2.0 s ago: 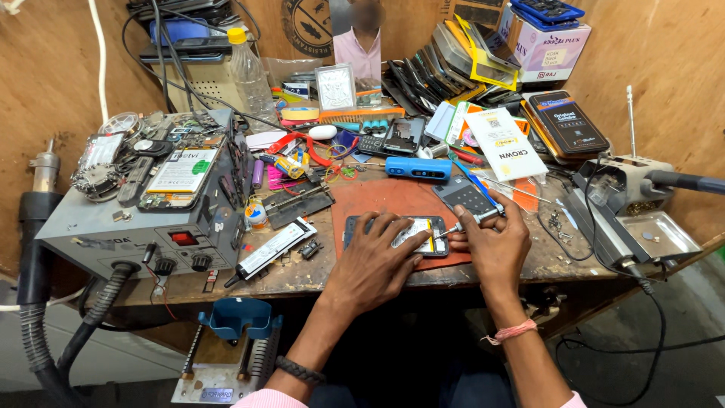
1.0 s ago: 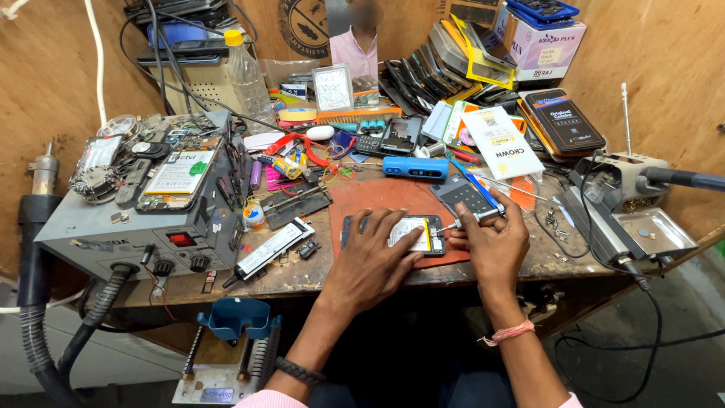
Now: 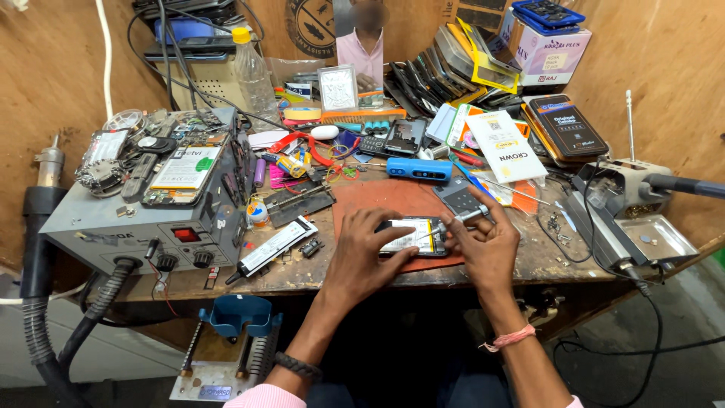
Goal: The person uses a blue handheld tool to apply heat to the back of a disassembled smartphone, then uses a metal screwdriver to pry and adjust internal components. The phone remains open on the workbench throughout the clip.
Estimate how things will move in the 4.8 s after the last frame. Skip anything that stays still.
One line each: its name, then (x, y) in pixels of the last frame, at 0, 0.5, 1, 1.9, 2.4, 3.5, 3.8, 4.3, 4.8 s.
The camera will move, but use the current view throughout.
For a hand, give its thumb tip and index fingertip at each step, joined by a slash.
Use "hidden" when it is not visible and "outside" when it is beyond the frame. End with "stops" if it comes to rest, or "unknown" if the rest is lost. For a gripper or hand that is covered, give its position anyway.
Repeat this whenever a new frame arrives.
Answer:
metal precision screwdriver: (464, 219) (470, 219) (441, 211) (434, 214) (478, 213) (472, 217) stops
left hand: (412, 250)/(408, 234) (402, 239)/(404, 230) (384, 234)/(392, 222) (383, 234)/(390, 225) (418, 260)/(434, 241) (416, 256)/(420, 234) (418, 257)/(420, 233) (419, 258)/(422, 233) (423, 263)/(432, 233)
right hand: (445, 219)/(470, 189) (461, 212)/(489, 187) (432, 215)/(464, 172) (427, 216)/(450, 179) (474, 210)/(495, 188) (470, 219)/(490, 191) stops

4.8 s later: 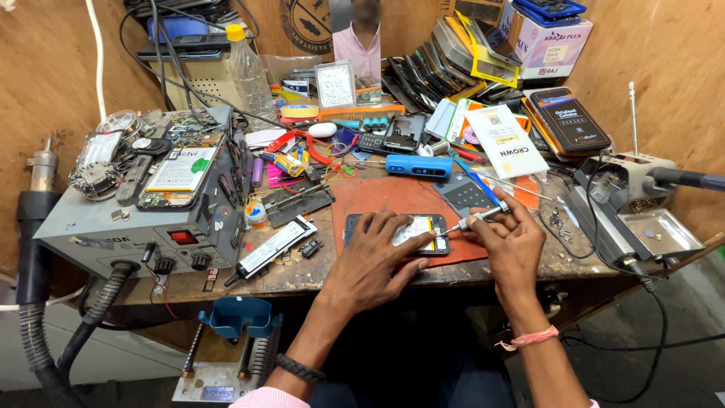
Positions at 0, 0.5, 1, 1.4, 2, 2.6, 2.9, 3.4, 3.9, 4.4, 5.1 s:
metal precision screwdriver: (476, 218) (465, 210) (449, 207) (445, 205) (440, 205) (452, 211) (445, 216) (445, 215) (441, 219) (466, 199) (404, 179)
left hand: (424, 263)/(432, 233) (427, 265)/(435, 234) (399, 245)/(404, 218) (391, 243)/(398, 217) (390, 244)/(396, 217) (375, 228)/(380, 213) (372, 225)/(377, 211) (372, 228)/(376, 212) (357, 217)/(367, 202) (332, 257)/(342, 248) (334, 263)/(343, 262)
right hand: (472, 219)/(493, 189) (454, 221)/(470, 177) (437, 210)/(443, 178) (431, 208)/(437, 172) (433, 216)/(432, 177) (441, 216)/(444, 175) (435, 227)/(434, 187) (440, 229)/(434, 182) (428, 232)/(426, 189) (443, 215)/(481, 161) (395, 186)/(419, 136)

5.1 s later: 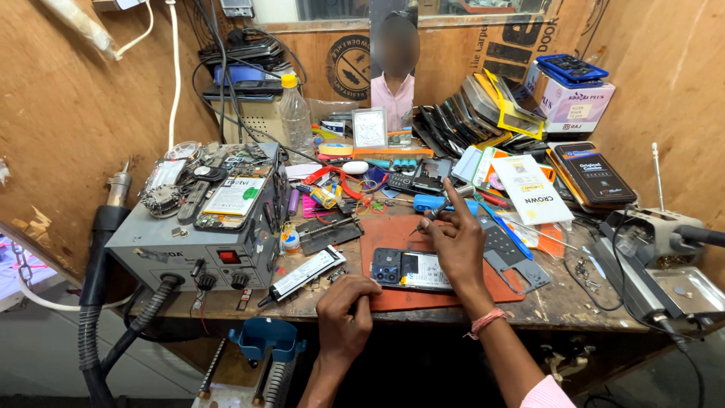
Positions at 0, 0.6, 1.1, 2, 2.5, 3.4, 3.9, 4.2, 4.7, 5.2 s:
metal precision screwdriver: (432, 216) (431, 212) (438, 248) (418, 234) (408, 231) stops
left hand: (363, 289)/(372, 289) (360, 287)/(370, 285) (363, 287)/(376, 272) (363, 284)/(369, 275) stops
right hand: (423, 222)/(447, 178) (425, 215)/(451, 175) (428, 251)/(449, 214) (418, 234)/(436, 204) (409, 232)/(426, 201) stops

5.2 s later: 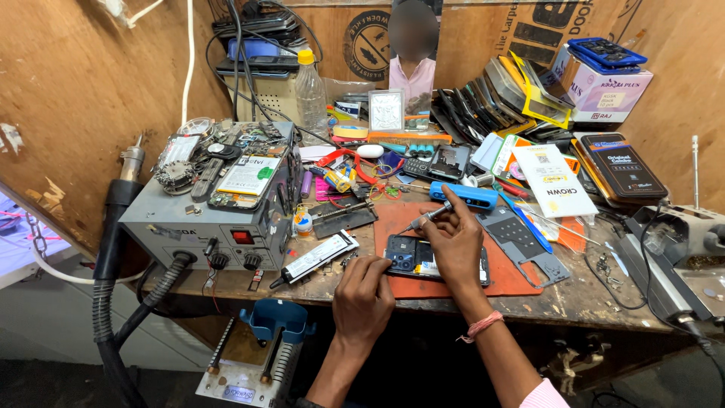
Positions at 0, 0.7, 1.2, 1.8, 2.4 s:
metal precision screwdriver: (425, 218) (421, 218) (395, 214) stops
right hand: (423, 221)/(444, 185) (416, 222)/(436, 184) (389, 219)/(387, 172) (382, 213)/(381, 173) (386, 211)/(388, 173)

